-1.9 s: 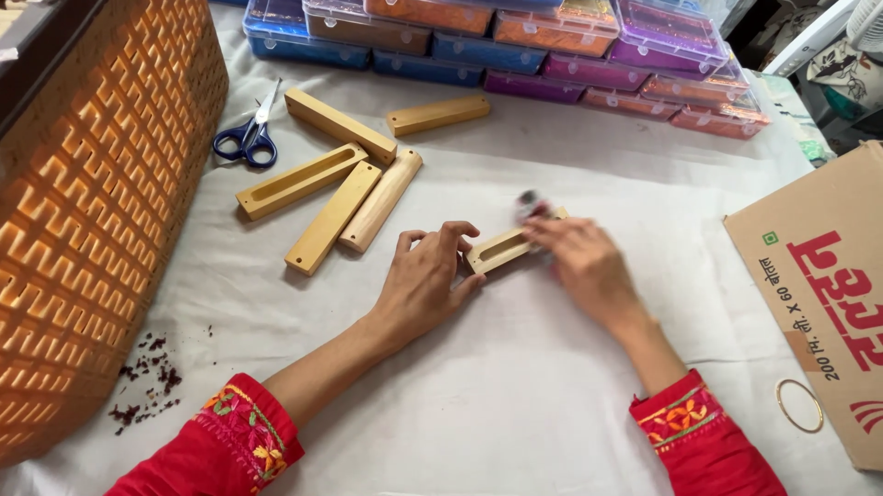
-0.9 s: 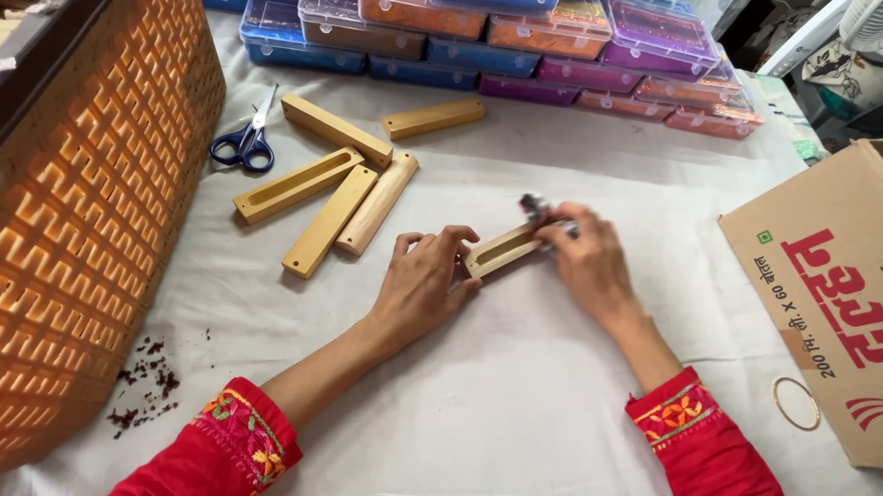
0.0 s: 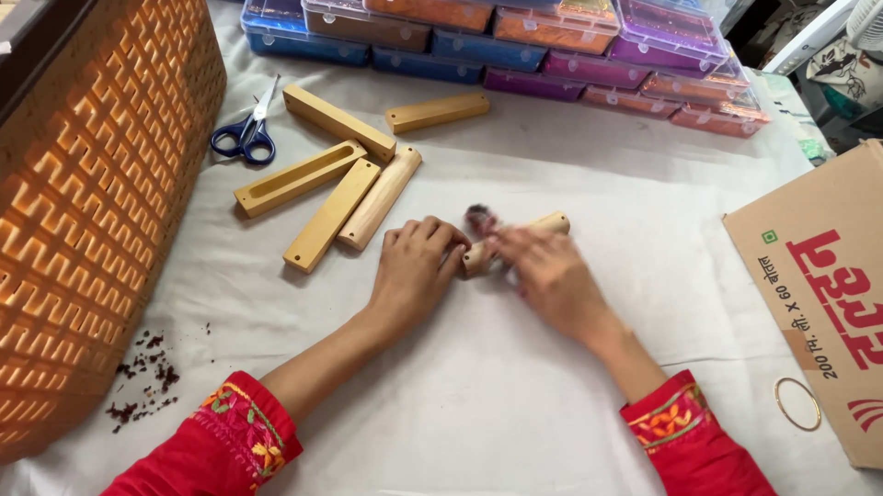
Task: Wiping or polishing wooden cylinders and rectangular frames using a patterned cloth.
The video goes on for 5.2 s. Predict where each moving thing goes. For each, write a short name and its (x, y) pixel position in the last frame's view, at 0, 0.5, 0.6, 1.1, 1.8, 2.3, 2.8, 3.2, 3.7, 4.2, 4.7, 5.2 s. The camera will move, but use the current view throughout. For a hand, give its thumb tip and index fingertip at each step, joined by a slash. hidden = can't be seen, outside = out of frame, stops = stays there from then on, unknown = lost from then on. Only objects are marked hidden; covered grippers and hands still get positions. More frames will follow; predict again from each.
patterned cloth: (483, 229) (481, 234) (532, 205) (546, 204) (548, 212) (543, 217) (495, 246) (476, 241) (477, 246) (485, 236) (473, 225) (508, 220)
pale rounded slotted wooden piece: (516, 242) (519, 242) (514, 239) (516, 241) (521, 250) (548, 240) (534, 243) (525, 245) (527, 243) (520, 233) (517, 232) (511, 237)
left hand: (463, 254)/(460, 242) (480, 283)/(463, 250) (482, 281)/(463, 249) (479, 281)/(462, 254) (483, 279)/(466, 258) (485, 270)/(473, 260) (497, 301)/(479, 256) (481, 287)/(470, 248) (473, 283)/(463, 240) (475, 268)/(464, 240) stops
right hand: (521, 270)/(497, 242) (524, 271)/(494, 248) (560, 244)/(533, 219) (571, 241)/(547, 219) (572, 240)/(553, 222) (565, 241)/(547, 218) (519, 268)/(504, 248) (518, 273)/(495, 249) (518, 267)/(495, 251) (530, 264)/(506, 240) (522, 257)/(498, 228) (539, 245)/(520, 222)

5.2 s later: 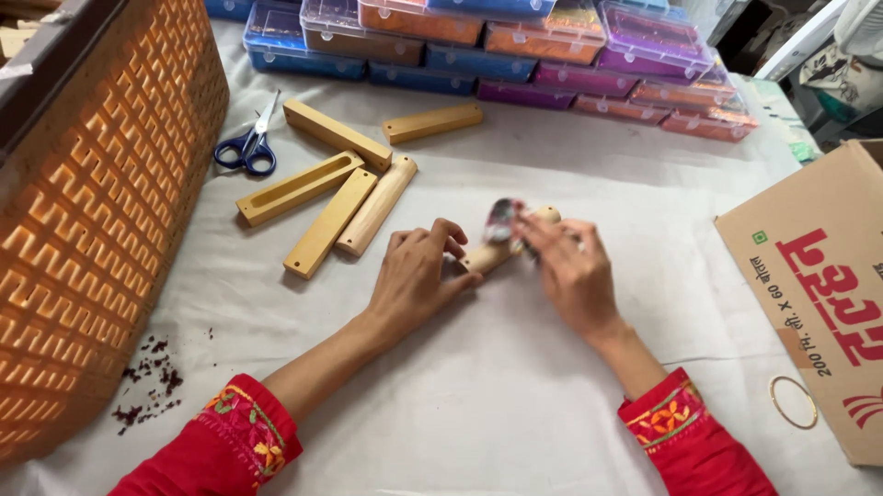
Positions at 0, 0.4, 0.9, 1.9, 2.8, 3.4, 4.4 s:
patterned cloth: (508, 225) (544, 234) (559, 214) (505, 233) (508, 242) (537, 262) (575, 236)
pale rounded slotted wooden piece: (510, 241) (519, 254) (523, 255) (518, 254) (532, 256) (521, 272) (526, 269)
left hand: (475, 277)/(460, 240) (481, 287)/(471, 247) (483, 289)/(472, 253) (490, 295)/(476, 244) (482, 284)/(475, 237) (484, 272)/(482, 256) (492, 295)/(469, 277)
right hand: (539, 249)/(519, 226) (557, 257)/(539, 233) (583, 239)/(565, 223) (536, 267)/(517, 243) (528, 271)/(507, 253) (536, 250)/(537, 241) (572, 227)/(574, 228)

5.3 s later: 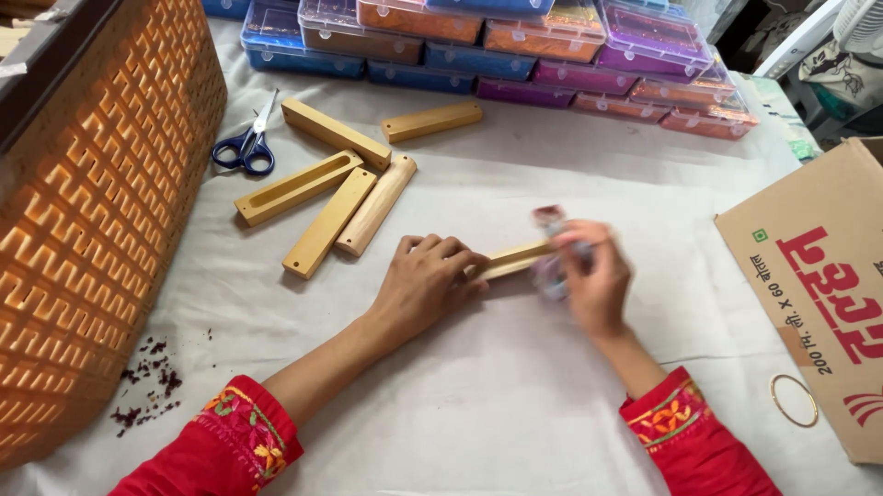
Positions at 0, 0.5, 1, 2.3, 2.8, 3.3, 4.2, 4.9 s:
patterned cloth: (555, 251) (542, 238) (523, 249) (555, 223) (549, 220) (585, 230) (545, 219) (518, 238)
left hand: (485, 289)/(480, 260) (481, 292)/(482, 233) (481, 291)/(480, 235) (482, 293)/(478, 230) (484, 284)/(472, 227) (477, 263)/(472, 252) (478, 286)/(471, 233) (466, 285)/(470, 242)
right hand: (559, 244)/(568, 239) (530, 271)/(522, 253) (531, 274)/(518, 248) (558, 258)/(545, 241) (551, 256)/(544, 221) (571, 234)/(590, 221) (550, 265)/(537, 245) (518, 291)/(498, 269)

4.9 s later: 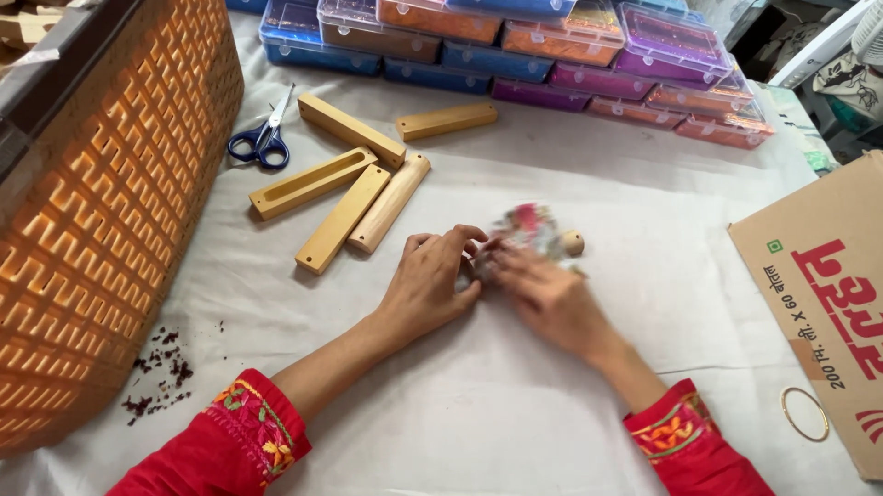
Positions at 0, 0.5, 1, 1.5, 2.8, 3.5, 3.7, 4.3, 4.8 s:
patterned cloth: (527, 236) (527, 234) (525, 236) (526, 230) (548, 215) (558, 219) (546, 226) (524, 237) (515, 234)
left hand: (475, 282)/(480, 239) (474, 281)/(480, 235) (475, 280)/(481, 236) (477, 279)/(481, 237) (480, 277)/(472, 237) (474, 266)/(483, 260) (484, 284)/(484, 266) (483, 285)/(479, 258) (477, 283)/(471, 239)
right hand: (526, 289)/(507, 266) (528, 282)/(513, 265) (519, 284)/(507, 266) (523, 271)/(505, 247) (564, 259)/(536, 236) (566, 256)/(547, 240) (552, 266)/(526, 253) (529, 272)/(511, 260) (505, 285)/(485, 249)

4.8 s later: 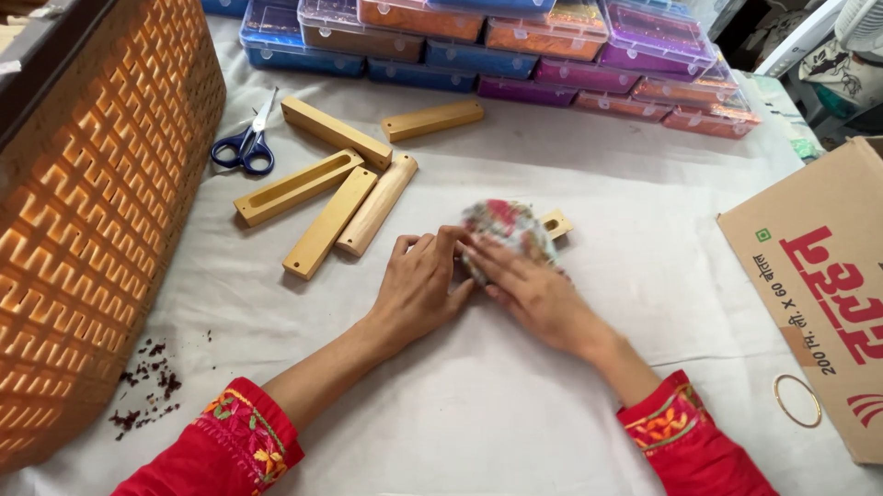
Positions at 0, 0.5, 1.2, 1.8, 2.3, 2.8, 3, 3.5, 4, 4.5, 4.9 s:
patterned cloth: (506, 231) (512, 234) (551, 215) (534, 229) (508, 230) (548, 228) (563, 218) (520, 222) (549, 230) (613, 216) (554, 247)
pale rounded slotted wooden piece: (520, 242) (519, 243) (511, 250) (515, 250) (518, 250) (510, 260) (516, 262) (526, 257) (502, 261) (587, 192) (587, 192)
pale rounded wooden piece: (378, 204) (378, 204) (378, 204) (378, 204) (378, 204) (378, 204) (378, 204) (378, 204) (378, 204) (379, 206) (413, 216)
left hand: (470, 281)/(463, 238) (475, 284)/(462, 238) (472, 282)/(465, 247) (470, 281)/(467, 246) (473, 280)/(462, 226) (470, 265)/(464, 235) (477, 265)/(474, 243) (478, 284)/(459, 253) (463, 257)/(449, 249) (447, 253)/(415, 194) (425, 249)/(427, 200)
right hand: (498, 283)/(477, 248) (520, 282)/(485, 256) (556, 252)/(539, 239) (527, 275)/(508, 255) (513, 273)/(495, 248) (543, 251)/(548, 233) (559, 232)/(565, 222) (499, 285)/(486, 237) (535, 266)/(540, 236) (613, 218)/(628, 191) (536, 268)/(528, 254)

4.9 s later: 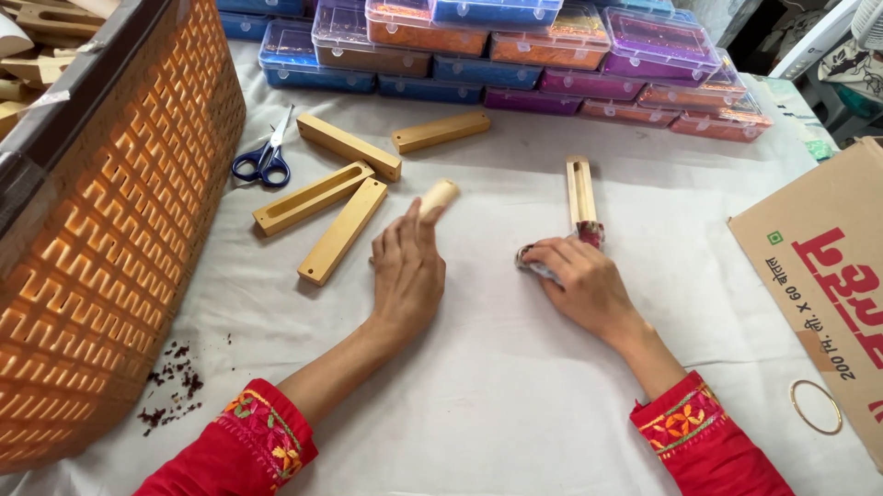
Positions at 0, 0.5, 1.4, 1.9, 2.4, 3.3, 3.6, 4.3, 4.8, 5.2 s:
patterned cloth: (559, 248) (595, 232) (521, 242) (509, 246) (505, 239) (506, 253) (564, 232) (494, 259) stops
pale rounded wooden piece: (418, 220) (464, 242) (519, 255) (523, 249) stops
left hand: (431, 253)/(432, 205) (451, 265)/(450, 233) (476, 280)/(471, 241) (478, 288)/(472, 249) (481, 285)/(471, 249) (479, 285)/(467, 256) stops
right hand: (541, 269)/(533, 255) (593, 236)/(595, 224) (533, 266)/(510, 247) (505, 294)/(486, 267) (518, 275)/(498, 259) (514, 287)/(484, 265) (566, 247)/(545, 225) (513, 285)/(489, 257) stops

